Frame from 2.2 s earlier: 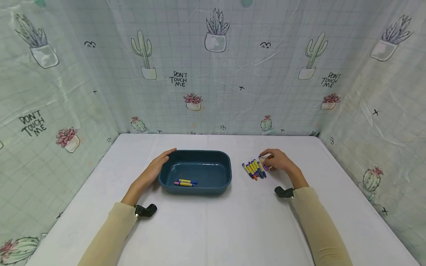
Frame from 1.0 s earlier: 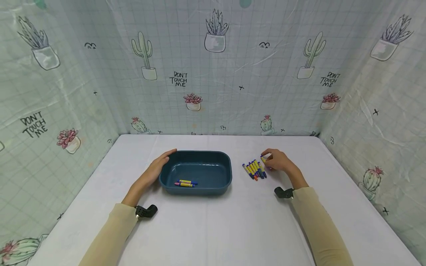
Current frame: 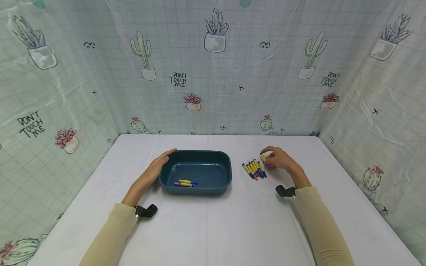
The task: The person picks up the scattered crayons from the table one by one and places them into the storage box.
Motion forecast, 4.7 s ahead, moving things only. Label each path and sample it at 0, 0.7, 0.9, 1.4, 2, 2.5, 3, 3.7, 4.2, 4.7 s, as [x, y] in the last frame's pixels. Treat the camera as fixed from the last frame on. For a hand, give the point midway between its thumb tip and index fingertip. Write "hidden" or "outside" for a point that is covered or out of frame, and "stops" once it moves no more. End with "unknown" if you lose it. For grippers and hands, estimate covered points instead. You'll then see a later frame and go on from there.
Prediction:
purple crayon with yellow wrapper: [265, 160] [264, 159] [263, 157] [261, 157] [261, 156] [260, 155] [258, 154] [257, 154] [255, 154] [252, 155]
right hand: [262, 157] [261, 156] [260, 155] [259, 154] [258, 153] [257, 152] [256, 152] [254, 151] [252, 152] [249, 153]

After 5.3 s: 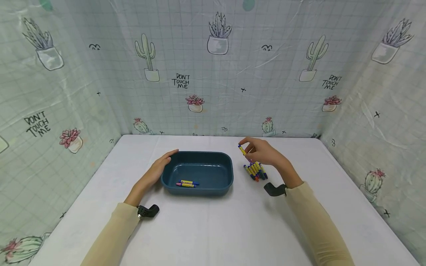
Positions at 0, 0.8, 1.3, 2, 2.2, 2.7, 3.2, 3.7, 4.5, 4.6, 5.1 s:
purple crayon with yellow wrapper: [244, 153] [232, 153] [224, 153] [213, 158] [207, 161] [199, 166] [195, 170] [192, 176] [190, 179] stops
right hand: [241, 151] [228, 152] [220, 152] [207, 156] [202, 159] [193, 166] [190, 169] [186, 175] [185, 178] stops

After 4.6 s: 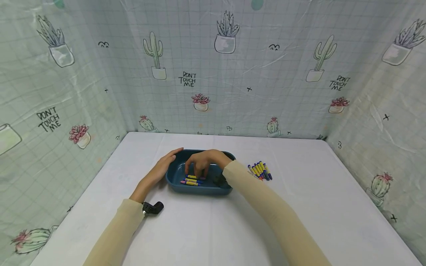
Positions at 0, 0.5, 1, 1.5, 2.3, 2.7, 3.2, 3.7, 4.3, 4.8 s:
right hand: [189, 176] [189, 177] [189, 176] [192, 168] [208, 155] [223, 151] [241, 150] [256, 154] [265, 163] [265, 167]

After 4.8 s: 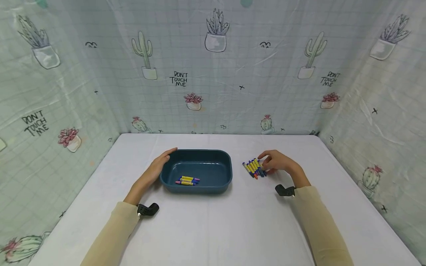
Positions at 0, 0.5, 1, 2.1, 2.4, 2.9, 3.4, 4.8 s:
black crayon with yellow wrapper: [262, 168] [262, 168] [262, 167] [264, 166] [264, 166] [263, 165] [262, 164] [257, 160]

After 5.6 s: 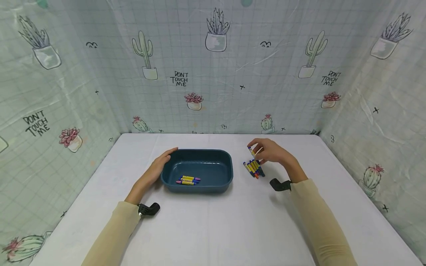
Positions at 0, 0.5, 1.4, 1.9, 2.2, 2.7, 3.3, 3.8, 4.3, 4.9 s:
black crayon with yellow wrapper: [254, 154] [246, 151] [231, 149] [219, 152] [210, 156] [200, 163] [195, 169] [192, 172] stops
right hand: [250, 152] [242, 149] [226, 148] [214, 151] [205, 155] [195, 162] [189, 168] [187, 172] stops

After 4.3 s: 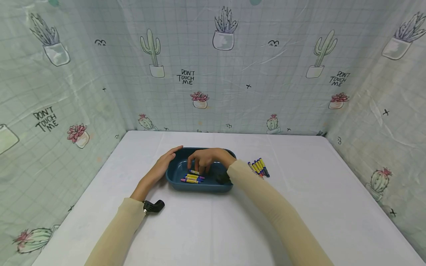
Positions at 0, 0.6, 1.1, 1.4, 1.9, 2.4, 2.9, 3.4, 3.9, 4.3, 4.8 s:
right hand: [192, 172] [192, 174] [192, 174] [193, 174] [198, 161] [215, 152] [236, 151] [254, 155] [263, 159] [262, 163] [261, 163]

